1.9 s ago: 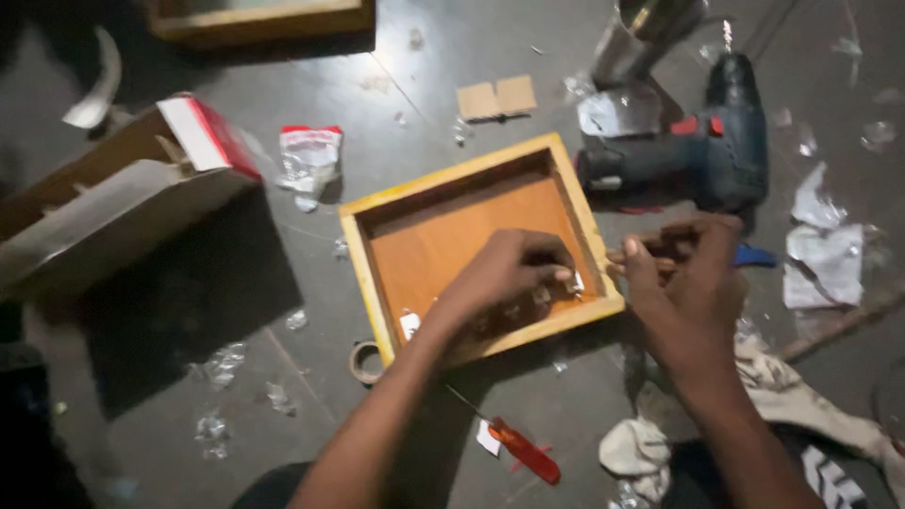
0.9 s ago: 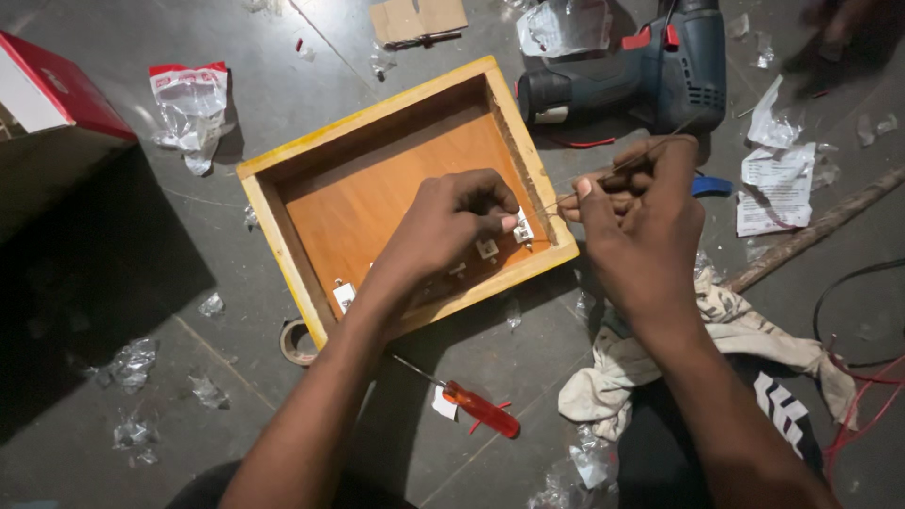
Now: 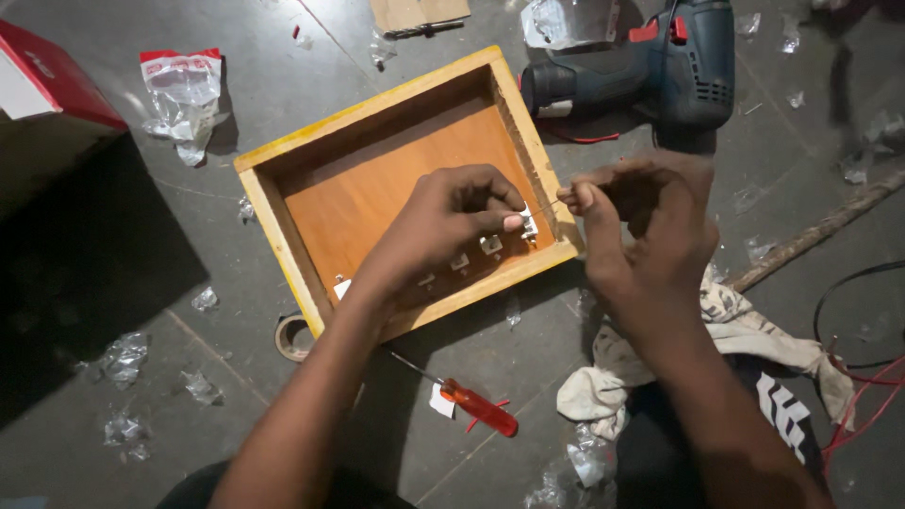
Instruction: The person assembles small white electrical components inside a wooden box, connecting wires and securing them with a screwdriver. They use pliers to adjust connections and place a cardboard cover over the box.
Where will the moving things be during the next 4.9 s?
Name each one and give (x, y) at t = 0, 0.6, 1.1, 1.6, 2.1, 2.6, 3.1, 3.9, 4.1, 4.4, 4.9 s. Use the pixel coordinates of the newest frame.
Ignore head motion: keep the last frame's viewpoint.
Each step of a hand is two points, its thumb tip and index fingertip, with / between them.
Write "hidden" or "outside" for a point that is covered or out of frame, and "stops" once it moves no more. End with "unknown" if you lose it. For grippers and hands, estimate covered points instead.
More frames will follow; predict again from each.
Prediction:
thin bare wire: (583, 189) (591, 186) (594, 190) (591, 190) (565, 204) (577, 199) (579, 201) (528, 230) (521, 230) (518, 234) (516, 239)
left hand: (511, 222)/(509, 213) (510, 223)/(508, 207) (508, 223)/(507, 207) (506, 225)/(510, 210) (497, 232)/(514, 219) (482, 232)/(518, 213) (480, 227)/(516, 215) (419, 266)/(413, 256) (419, 272)/(414, 258) (427, 281)/(413, 265) (415, 268)/(418, 268)
right hand: (592, 186)/(617, 176) (594, 180)/(634, 167) (596, 189)/(631, 173) (565, 199)/(586, 192) (558, 210)/(557, 200) (588, 185)/(588, 184) (580, 192)/(583, 193) (566, 194)/(562, 194) (570, 190)/(568, 190) (584, 191)/(567, 196) (568, 197)/(572, 207)

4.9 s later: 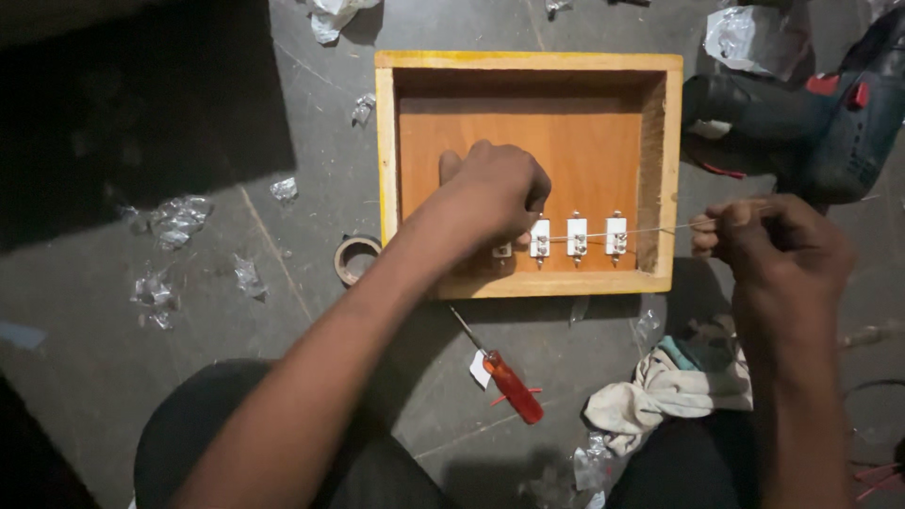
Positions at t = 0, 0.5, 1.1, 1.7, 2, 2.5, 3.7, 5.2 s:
thin bare wire: (651, 230) (646, 236) (641, 239) (641, 242) (641, 239) (637, 249) (611, 257) (601, 253)
left hand: (520, 218)/(525, 219) (521, 217)/(528, 219) (519, 216)/(538, 204) (523, 207)/(545, 196) (518, 219)/(536, 206) (524, 222)/(544, 203) (511, 196)/(524, 180) (497, 220)/(516, 209)
right hand: (730, 210)/(724, 221) (728, 212)/(726, 216) (730, 219)/(728, 226) (726, 218)/(722, 226) (729, 212)/(724, 219) (729, 220)/(730, 232) (708, 239)/(715, 249) (704, 222)/(712, 231)

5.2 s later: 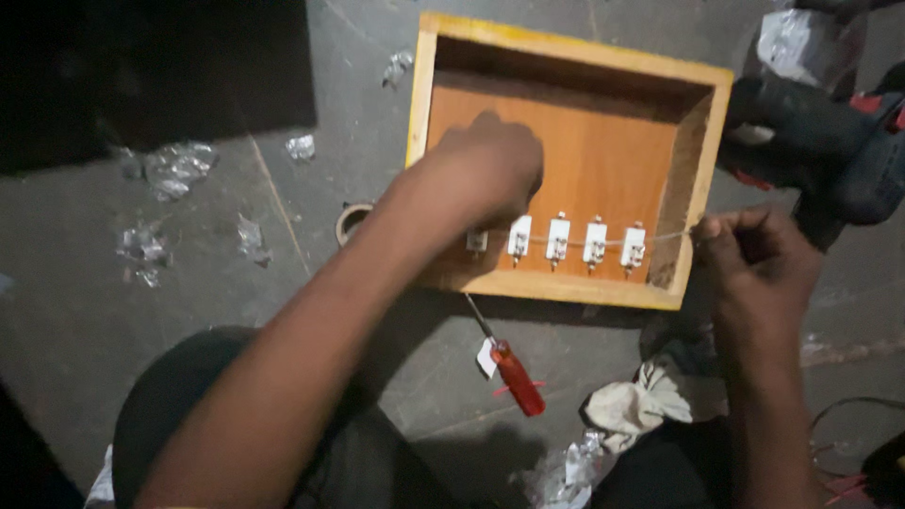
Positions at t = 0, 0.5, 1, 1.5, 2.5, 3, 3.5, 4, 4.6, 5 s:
wooden box with white switches: (563, 165) (563, 165) (563, 165) (563, 165) (537, 183) (543, 213) (567, 189) (560, 178) (557, 191) (545, 186)
thin bare wire: (601, 245) (600, 242) (597, 243) (597, 244) (554, 270) (500, 305) (505, 223) (499, 218) (496, 227) (492, 227)
left hand: (500, 199)/(519, 191) (488, 233)/(499, 215) (496, 228)/(517, 215) (489, 229)/(509, 208) (490, 213)/(512, 205) (552, 117)/(603, 36) (514, 124)/(456, 18) (499, 112)/(458, 19) (511, 109)/(471, 25) (519, 112)/(479, 21)
right hand: (705, 224)/(711, 234) (710, 221)/(714, 229) (703, 220)/(711, 229) (703, 221)/(713, 232) (650, 296)/(658, 285) (509, 344)/(527, 345) (512, 311)/(528, 305) (503, 322)/(513, 316) (481, 326)/(504, 323) (482, 307)/(496, 319)

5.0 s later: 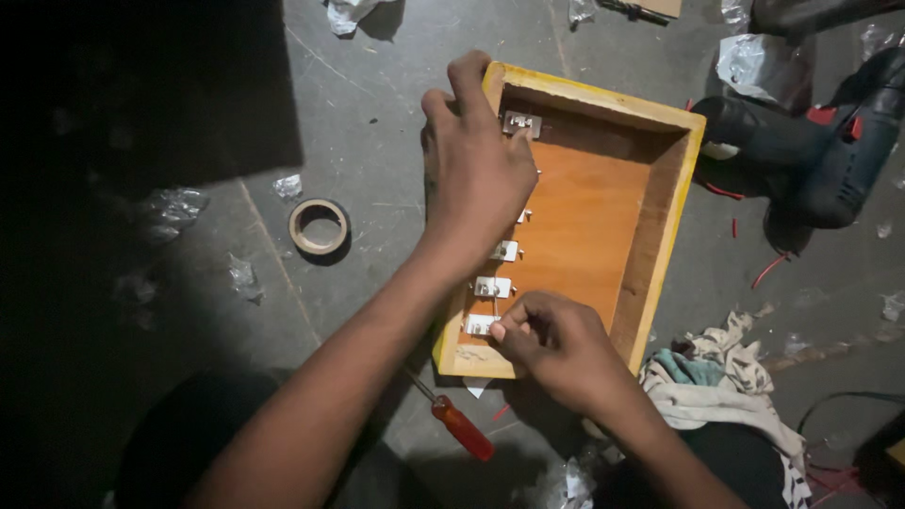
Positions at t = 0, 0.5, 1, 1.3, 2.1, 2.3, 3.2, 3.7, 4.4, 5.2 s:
left hand: (520, 137)/(480, 55) (514, 141)/(476, 54) (512, 130)/(471, 46) (514, 130)/(476, 46) (518, 128)/(469, 44) (516, 130)/(472, 39) (529, 128)/(489, 55) (505, 137)/(476, 51) (514, 125)/(481, 53) (526, 131)/(497, 87)
right hand: (493, 328)/(506, 338) (581, 213)/(573, 196) (555, 122)/(559, 126) (555, 121)/(585, 144) (538, 138)/(531, 106) (557, 138)/(555, 104) (574, 102)/(572, 113) (533, 114)/(533, 124) (536, 94)/(553, 101) (503, 308)/(551, 296)

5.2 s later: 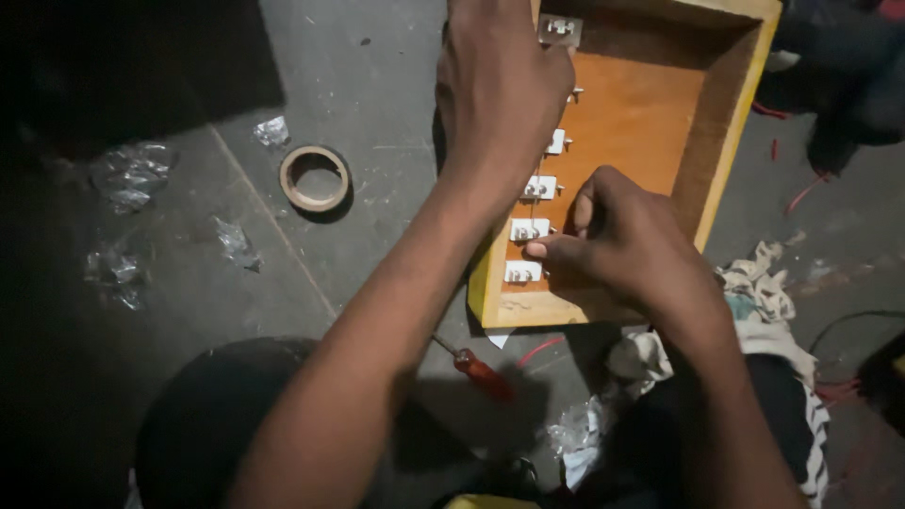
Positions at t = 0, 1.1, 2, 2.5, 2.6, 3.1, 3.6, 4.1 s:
wooden box with white switches: (622, 153) (610, 157) (627, 139) (638, 142) (637, 138) (633, 155) stops
thin bare wire: (539, 177) (534, 187) (535, 216) (559, 183) (559, 178) (567, 200) (568, 188) (571, 174)
left hand: (555, 42)/outside (575, 15)/outside outside outside (569, 13)/outside (580, 42)/(582, 2) (571, 53)/(572, 3) (571, 45)/outside
right hand: (534, 252)/(583, 235) (518, 260)/(539, 264) (529, 247)/(528, 250) (538, 251)/(550, 248) (540, 246)/(553, 244) (544, 261)/(567, 258) (544, 247)/(567, 251) (544, 234)/(557, 238)

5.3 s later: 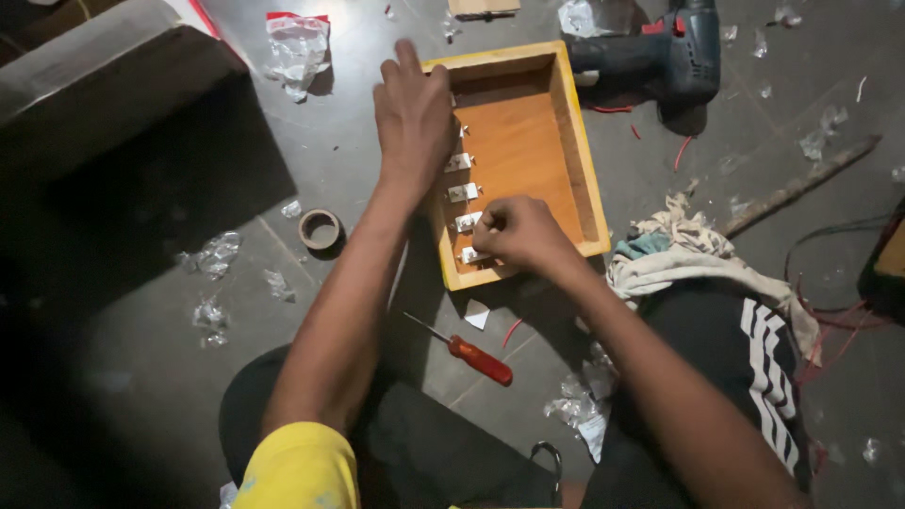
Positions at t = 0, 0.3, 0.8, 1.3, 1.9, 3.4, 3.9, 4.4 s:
wooden box with white switches: (513, 164) (514, 165) (518, 174) (504, 162) (504, 162) (504, 162) (502, 145) (500, 155)
thin bare wire: (464, 189) (466, 195) (478, 201) (482, 200) hidden hidden (455, 157) (451, 179)
left hand: (431, 106)/(431, 95) (430, 99)/(429, 93) (450, 130)/(443, 108) (460, 104)/(447, 103) (453, 51)/(449, 55) (461, 80)/(436, 57) (426, 82)/(425, 63) (441, 85)/(428, 80)
right hand: (476, 238)/(486, 240) (473, 245)/(484, 242) (479, 244)/(486, 231) (491, 240)/(487, 232) (482, 213)/(494, 198) (481, 217)/(487, 210) (468, 215)/(477, 221) (469, 232)/(485, 228)

